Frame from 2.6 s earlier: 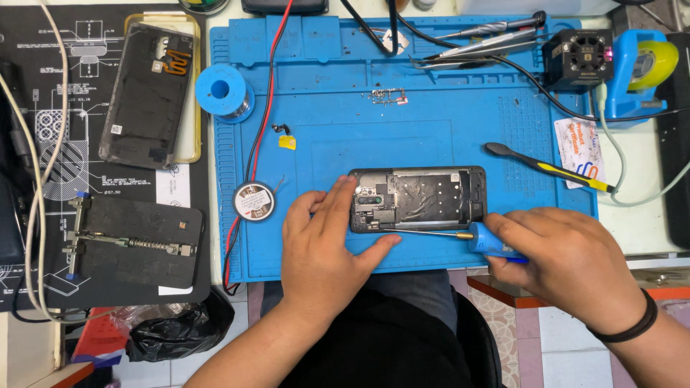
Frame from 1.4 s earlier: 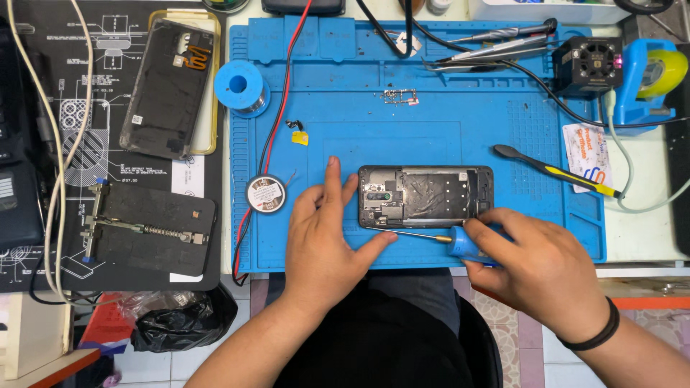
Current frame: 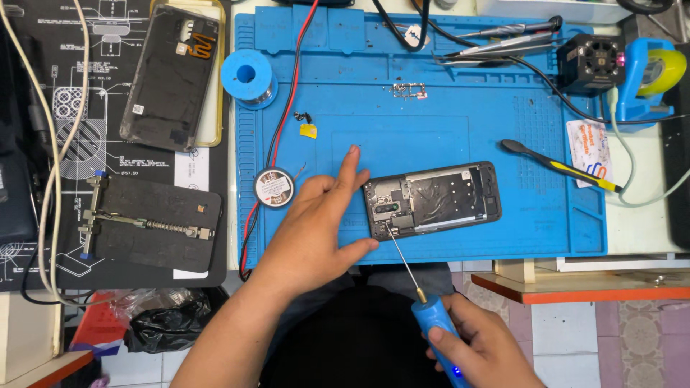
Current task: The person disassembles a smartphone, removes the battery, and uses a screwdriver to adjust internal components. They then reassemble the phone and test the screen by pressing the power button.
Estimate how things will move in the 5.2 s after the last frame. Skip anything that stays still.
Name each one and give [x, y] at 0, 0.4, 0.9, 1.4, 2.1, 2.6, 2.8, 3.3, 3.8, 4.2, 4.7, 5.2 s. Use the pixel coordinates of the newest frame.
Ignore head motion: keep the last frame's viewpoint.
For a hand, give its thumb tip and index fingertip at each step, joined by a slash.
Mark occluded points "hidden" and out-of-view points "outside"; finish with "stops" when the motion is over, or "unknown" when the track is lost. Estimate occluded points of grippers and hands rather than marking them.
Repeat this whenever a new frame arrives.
blue rotary tool with thin metal rod: [436, 323] [412, 329] [396, 329] [394, 330] [391, 320] [385, 311] [381, 322] [389, 310] [386, 304] [386, 301] [389, 300] [381, 298]
left hand: [377, 252]/[358, 148] [382, 272]/[360, 160] [382, 267]/[365, 166] [382, 266]/[364, 164] [385, 256]/[360, 163] [385, 255]/[352, 157] [386, 261]/[348, 156] [386, 262]/[350, 158] [386, 260]/[350, 158] [385, 256]/[349, 158] [386, 254]/[344, 155] [385, 251]/[324, 149]
right hand: [433, 331]/[429, 315] [405, 335]/[406, 326] [389, 331]/[391, 330] [387, 333]/[390, 329] [383, 322]/[387, 324] [376, 313]/[381, 313] [374, 322]/[377, 317] [383, 309]/[383, 311] [378, 304]/[378, 304] [378, 301]/[376, 297] [382, 298]/[378, 294] [375, 295]/[373, 295]

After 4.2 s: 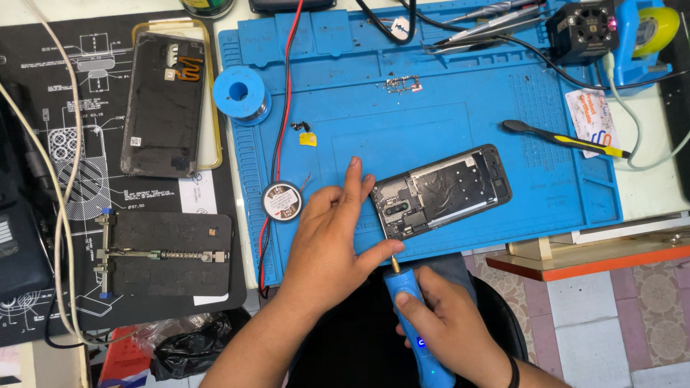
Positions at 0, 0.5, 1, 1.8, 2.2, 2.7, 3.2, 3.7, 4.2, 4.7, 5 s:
blue rotary tool with thin metal rod: [406, 296] [409, 295] [402, 294] [407, 303] [407, 304] [471, 304] [533, 296] [524, 221] [493, 223] [485, 223] [484, 223]
left hand: [401, 252]/[352, 160] [402, 250]/[347, 157] [401, 247]/[327, 154] [401, 250]/[336, 157] [404, 250]/[339, 157] [394, 246]/[337, 158] [395, 248]/[355, 153] [401, 249]/[340, 171] [411, 236]/[345, 174] stops
right hand: [399, 298]/[396, 294] [402, 294]/[397, 291] [396, 293]/[393, 293] [399, 305]/[405, 310] [398, 304]/[403, 308] [475, 310]/[459, 295] [537, 309]/[520, 273] [523, 239]/[520, 204] [496, 244]/[491, 205] [490, 244]/[480, 204] [489, 244]/[481, 205]

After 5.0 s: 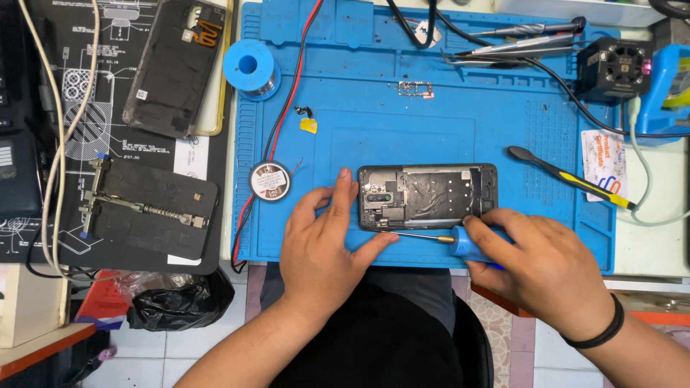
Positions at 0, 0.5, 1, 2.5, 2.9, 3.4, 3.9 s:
blue rotary tool with thin metal rod: [471, 245] [475, 243] [478, 243] [481, 240] [480, 239] [490, 238] [490, 238]
left hand: [393, 239]/[342, 168] [395, 238]/[342, 168] [399, 234]/[345, 170] [401, 235]/[346, 171] [404, 237]/[348, 171] [403, 234]/[348, 170] [412, 236]/[353, 174]
right hand: [472, 266]/[471, 226] [475, 267]/[475, 224] [475, 266]/[477, 223] [483, 263]/[481, 221] [483, 262]/[480, 220] [490, 259]/[490, 218] [491, 260]/[489, 217]

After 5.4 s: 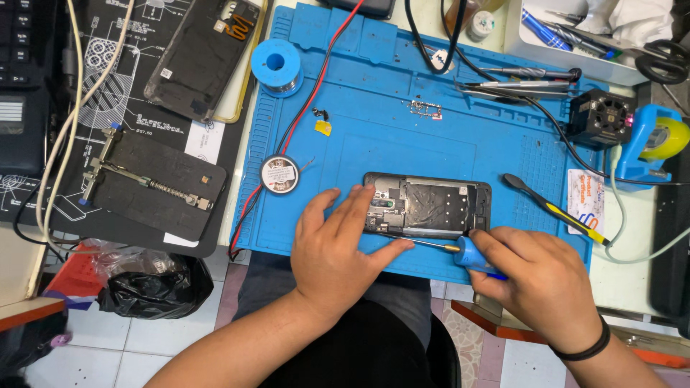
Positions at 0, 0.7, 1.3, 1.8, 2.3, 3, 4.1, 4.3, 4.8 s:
blue rotary tool with thin metal rod: [474, 255] [452, 365] [441, 381] [427, 367] [424, 365] [418, 362] [379, 332] stops
left hand: [408, 245]/[367, 186] [377, 362]/[370, 348] outside/[320, 387] [314, 370]/[303, 361] [314, 368]/[296, 365] [316, 376]/[299, 373] [308, 322]/[297, 319] [312, 326]/[300, 323] [318, 327]/[303, 328]
right hand: [472, 275]/[475, 236] [437, 379]/[431, 345] outside/[399, 375] [371, 369]/[379, 358] [370, 367]/[378, 355] [375, 367]/[385, 353] [349, 328]/[356, 327] [355, 332]/[362, 332] [354, 326]/[362, 323]

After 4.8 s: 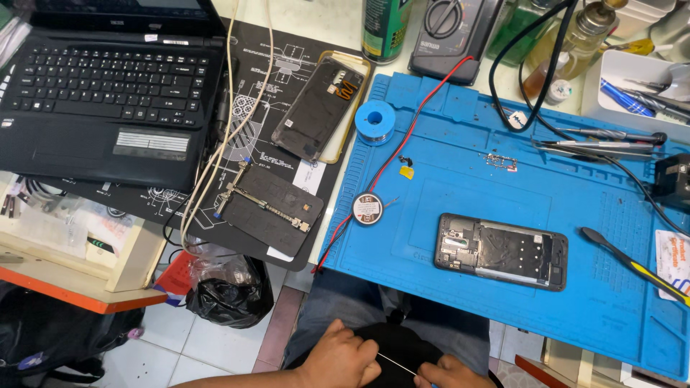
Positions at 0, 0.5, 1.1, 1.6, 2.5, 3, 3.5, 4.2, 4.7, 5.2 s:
blue rotary tool with thin metal rod: [438, 384] [431, 380] [464, 372] [477, 376] outside outside [471, 375] outside outside outside
left hand: [372, 364]/[357, 362] [351, 340]/[339, 340] [270, 293]/[268, 296] [220, 265]/[216, 252] [404, 177]/[405, 175] [380, 217]/[385, 209] [224, 265]/[219, 262] [254, 308]/[251, 308] [465, 310]/[468, 284] [515, 335]/[531, 304]
right hand: [408, 370]/[415, 369] [409, 360]/[421, 361] [438, 356]/[444, 359] [450, 360]/[454, 365] [435, 371]/[438, 377] [445, 372]/[445, 377] [443, 361]/[445, 364] outside outside/[567, 356] outside/[526, 373]

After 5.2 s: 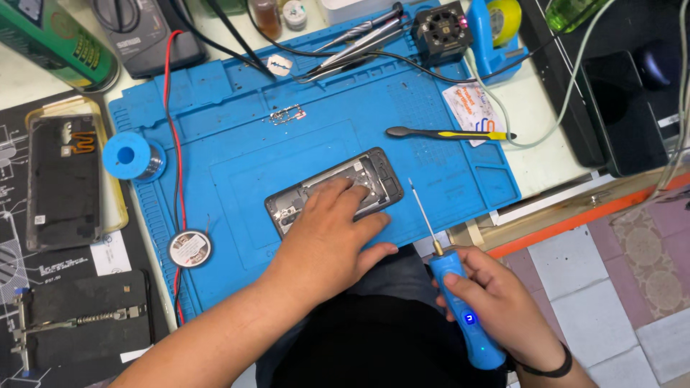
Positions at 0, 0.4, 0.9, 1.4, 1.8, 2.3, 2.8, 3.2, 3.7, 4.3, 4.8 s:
blue rotary tool with thin metal rod: [454, 282] [439, 282] [435, 285] [433, 286] [434, 285] [436, 280] [439, 281] [439, 273] [441, 278] [436, 268] [439, 269]
left hand: [390, 254]/[386, 219] [401, 280]/[415, 223] [397, 280]/[406, 228] [395, 280]/[407, 230] [397, 280]/[409, 227] [403, 279]/[408, 221] [405, 276]/[410, 219] [409, 274]/[408, 213] [409, 274]/[409, 214] [403, 274]/[401, 208] [403, 274]/[404, 208]
right hand: [446, 277]/[435, 265] [430, 275]/[425, 268] [428, 297]/[419, 270] [427, 297]/[417, 269] [426, 297]/[418, 274] [428, 290]/[417, 259] [432, 292]/[422, 269] [431, 284]/[421, 259] [432, 289]/[423, 267] [425, 278]/[427, 248] [426, 278]/[428, 253]

